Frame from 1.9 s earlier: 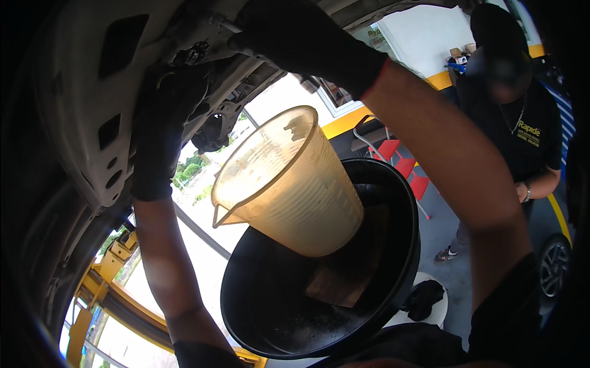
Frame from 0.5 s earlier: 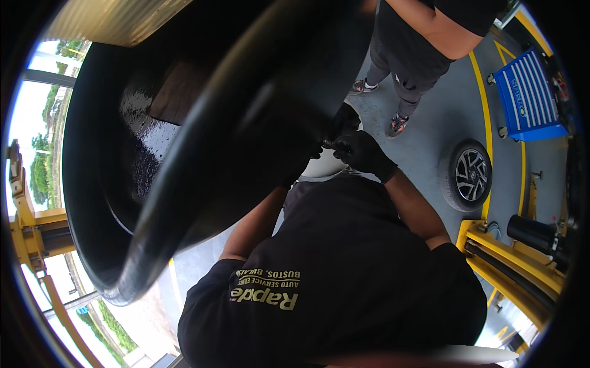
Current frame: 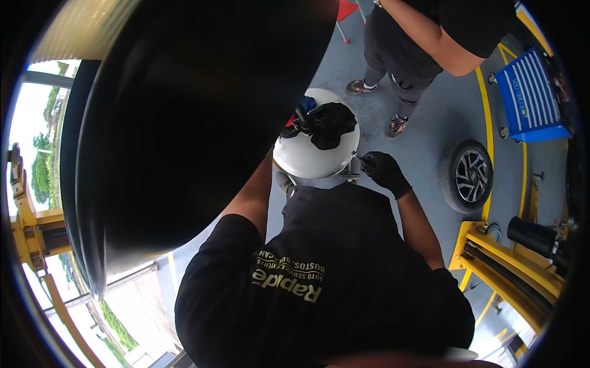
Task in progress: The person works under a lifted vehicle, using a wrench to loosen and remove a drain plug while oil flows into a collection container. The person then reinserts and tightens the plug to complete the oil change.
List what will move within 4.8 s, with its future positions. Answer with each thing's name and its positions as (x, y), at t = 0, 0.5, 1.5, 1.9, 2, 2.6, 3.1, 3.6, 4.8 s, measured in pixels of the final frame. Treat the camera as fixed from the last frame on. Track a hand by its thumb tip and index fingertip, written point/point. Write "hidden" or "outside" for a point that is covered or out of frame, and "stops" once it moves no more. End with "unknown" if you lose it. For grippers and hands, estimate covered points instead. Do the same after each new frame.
chrome socket extension bar: (361, 160) (413, 177) hidden hidden hidden hidden hidden hidden hidden
left hand: (279, 114)/(279, 115) (255, 131)/(263, 129) unknown
right hand: (363, 165)/(368, 163) (414, 167)/(411, 170) unknown

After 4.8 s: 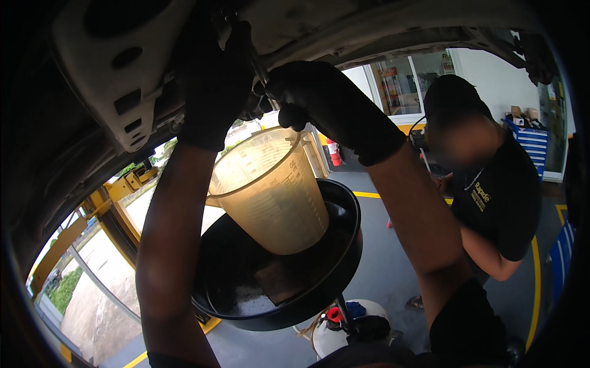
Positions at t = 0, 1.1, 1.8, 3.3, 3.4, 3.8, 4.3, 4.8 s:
chrome socket extension bar: (256, 63) (192, 74) (131, 113) (126, 127) (123, 129) (130, 125) (134, 122) (133, 117)
left hand: (230, 40)/(236, 12) (209, 84)/(196, 69) (138, 108)/(143, 100) (129, 115)/(139, 104) (128, 116)/(137, 104) (129, 108)/(140, 102) (125, 93)/(138, 81) (122, 79)/(128, 66)
right hand: (273, 90)/(268, 95) (196, 117)/(203, 114) (134, 150)/(144, 149) (130, 157)/(140, 163) (131, 159)/(140, 164) (130, 152)/(140, 158) (132, 146)/(139, 147) (132, 142)/(144, 144)

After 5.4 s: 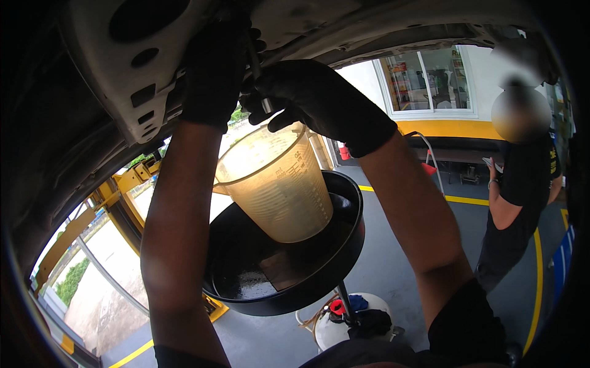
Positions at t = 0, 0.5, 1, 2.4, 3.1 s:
chrome socket extension bar: (255, 66) (272, 65) hidden (433, 303) (396, 314)
left hand: (248, 21)/(251, 19) (243, 29)/(248, 27) (228, 126)/(219, 118) (331, 299)/(327, 299) (372, 327)/(374, 316)
right hand: (259, 84)/(249, 86) (287, 103)/(288, 100) (341, 167)/(349, 161) (431, 314)/(432, 316) (396, 317)/(398, 320)

